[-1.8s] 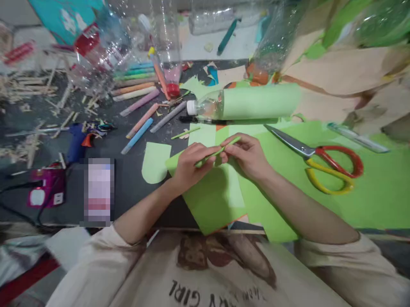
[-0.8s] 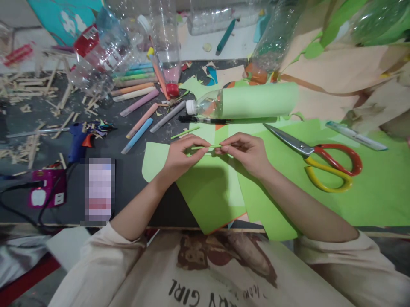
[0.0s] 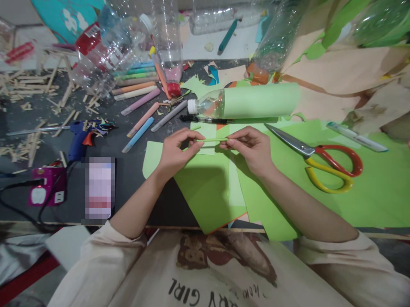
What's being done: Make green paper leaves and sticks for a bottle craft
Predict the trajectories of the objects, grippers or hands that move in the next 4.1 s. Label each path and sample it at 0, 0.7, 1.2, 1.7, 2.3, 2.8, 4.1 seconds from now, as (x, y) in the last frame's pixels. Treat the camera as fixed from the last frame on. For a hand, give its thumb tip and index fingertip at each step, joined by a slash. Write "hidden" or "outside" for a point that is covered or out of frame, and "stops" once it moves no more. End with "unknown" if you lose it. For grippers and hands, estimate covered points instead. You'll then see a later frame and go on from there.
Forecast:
left hand: (206, 141)/(203, 142) (204, 141)/(191, 130) (212, 146)/(212, 146) (214, 149)/(214, 149) (202, 137)/(198, 139) (198, 132)/(193, 136) (206, 140)/(201, 142)
right hand: (225, 142)/(229, 141) (226, 142)/(229, 140) (220, 148)/(223, 146) (222, 148)/(220, 145) (229, 136)/(229, 135) (233, 132)/(233, 132) (229, 137)/(227, 136)

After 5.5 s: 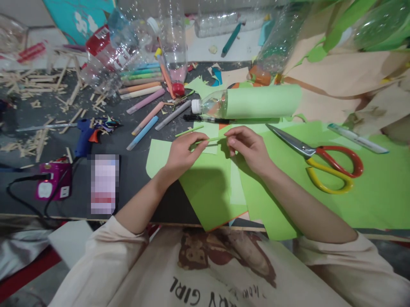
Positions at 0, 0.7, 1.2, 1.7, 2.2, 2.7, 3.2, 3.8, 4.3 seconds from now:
thin rolled green paper stick: (211, 139) (190, 129) (191, 129) (191, 129) (194, 132) (193, 132) (194, 129) (208, 159) (208, 158)
long rounded light green paper leaf: (208, 130) (208, 130) (208, 130) (208, 130) (208, 130) (210, 137) (232, 136) (219, 140) (235, 140)
left hand: (209, 141)/(210, 144) (187, 126)/(187, 129) (185, 127)/(186, 130) (187, 125)/(187, 125) (191, 132)/(190, 135) (190, 125)/(193, 127) (196, 133)/(199, 137) (214, 143)/(208, 163) (219, 146)/(209, 166)
right hand: (227, 140)/(226, 138) (231, 136)/(237, 136) (230, 138)/(238, 136) (231, 143)/(237, 139) (208, 161)/(205, 137) (222, 147)/(217, 151) (257, 142)/(256, 142) (214, 167)/(216, 167) unknown

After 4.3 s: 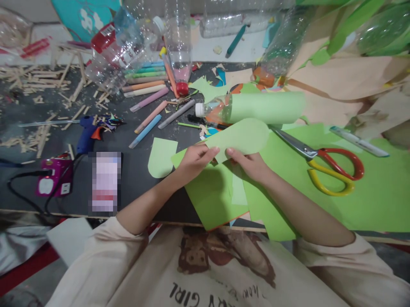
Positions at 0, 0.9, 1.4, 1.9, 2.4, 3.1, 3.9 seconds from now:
long rounded light green paper leaf: (238, 140) (266, 116) (269, 116) (267, 117) (259, 124) stops
blue hot glue gun: (90, 129) (90, 129) (91, 123) (101, 89) (178, 125) (181, 129) (181, 129)
left hand: (223, 146)/(212, 165) (102, 132)/(89, 140) (104, 136)/(85, 132) (143, 127)/(115, 94) (183, 140)/(175, 125) (182, 143)/(175, 132) (180, 144)/(173, 136)

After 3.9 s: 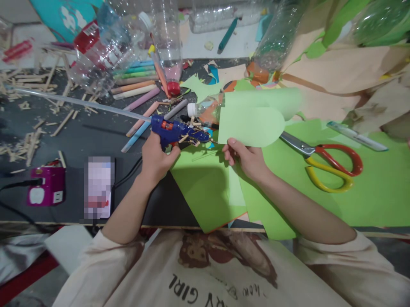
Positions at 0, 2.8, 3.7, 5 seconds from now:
thin rolled green paper stick: (205, 158) (205, 158) (205, 158) (200, 138)
long rounded light green paper leaf: (250, 126) (239, 134) (248, 127) (244, 132)
blue hot glue gun: (174, 131) (157, 121) (83, 134) (83, 134)
left hand: (174, 146)/(167, 138) (165, 134)/(160, 118) (172, 152)/(169, 144) (209, 139)/(201, 138)
right hand: (228, 137)/(222, 153) (218, 151)/(219, 166) (224, 142)/(225, 158) (221, 145)/(223, 162)

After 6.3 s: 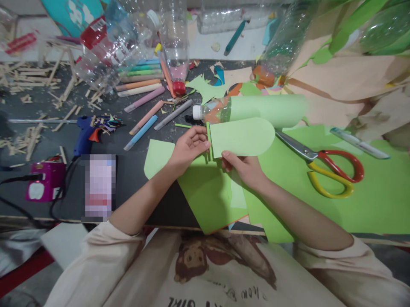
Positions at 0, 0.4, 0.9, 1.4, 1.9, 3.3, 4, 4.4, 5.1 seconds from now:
long rounded light green paper leaf: (242, 138) (243, 138) (242, 138) (242, 139) (241, 139) (240, 141) (241, 141) (233, 137) (216, 160)
left hand: (214, 144)/(207, 136) (214, 143)/(206, 133) (215, 143)/(206, 133) (216, 144)/(207, 134) (215, 143)/(207, 133) (215, 146)/(207, 138) (220, 151)/(207, 146) (214, 146)/(200, 143) (214, 152)/(201, 151)
right hand: (221, 151)/(224, 167) (220, 150)/(224, 167) (221, 150)/(224, 166) (219, 151)/(222, 165) (219, 151)/(224, 168) (217, 153)/(223, 170) (217, 153)/(223, 169) (240, 141)/(233, 147) (218, 161)/(223, 158)

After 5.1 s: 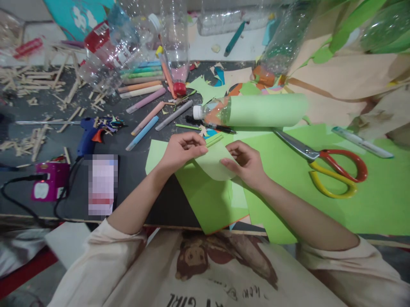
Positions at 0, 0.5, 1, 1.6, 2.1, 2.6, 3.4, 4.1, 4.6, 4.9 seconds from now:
thin rolled green paper stick: (209, 142) (216, 141) (215, 152) (219, 150) (218, 150) (217, 151) (221, 148) stops
long rounded light green paper leaf: (217, 159) (220, 158) (216, 169) (215, 168) (216, 169) (216, 171) (218, 168) stops
left hand: (214, 152)/(201, 151) (213, 151)/(204, 147) (217, 156)/(214, 154) (219, 151)/(214, 151) (221, 153)/(213, 153) (221, 154)/(216, 154) (221, 152)/(209, 150) (221, 154)/(204, 149) (220, 155)/(202, 149) (218, 154)/(198, 147)
right hand: (218, 160)/(224, 158) (230, 158)/(229, 158) (226, 149)/(225, 155) (219, 153)/(222, 151) (218, 152)/(220, 152) (217, 153)/(219, 154) (221, 149)/(223, 150) stops

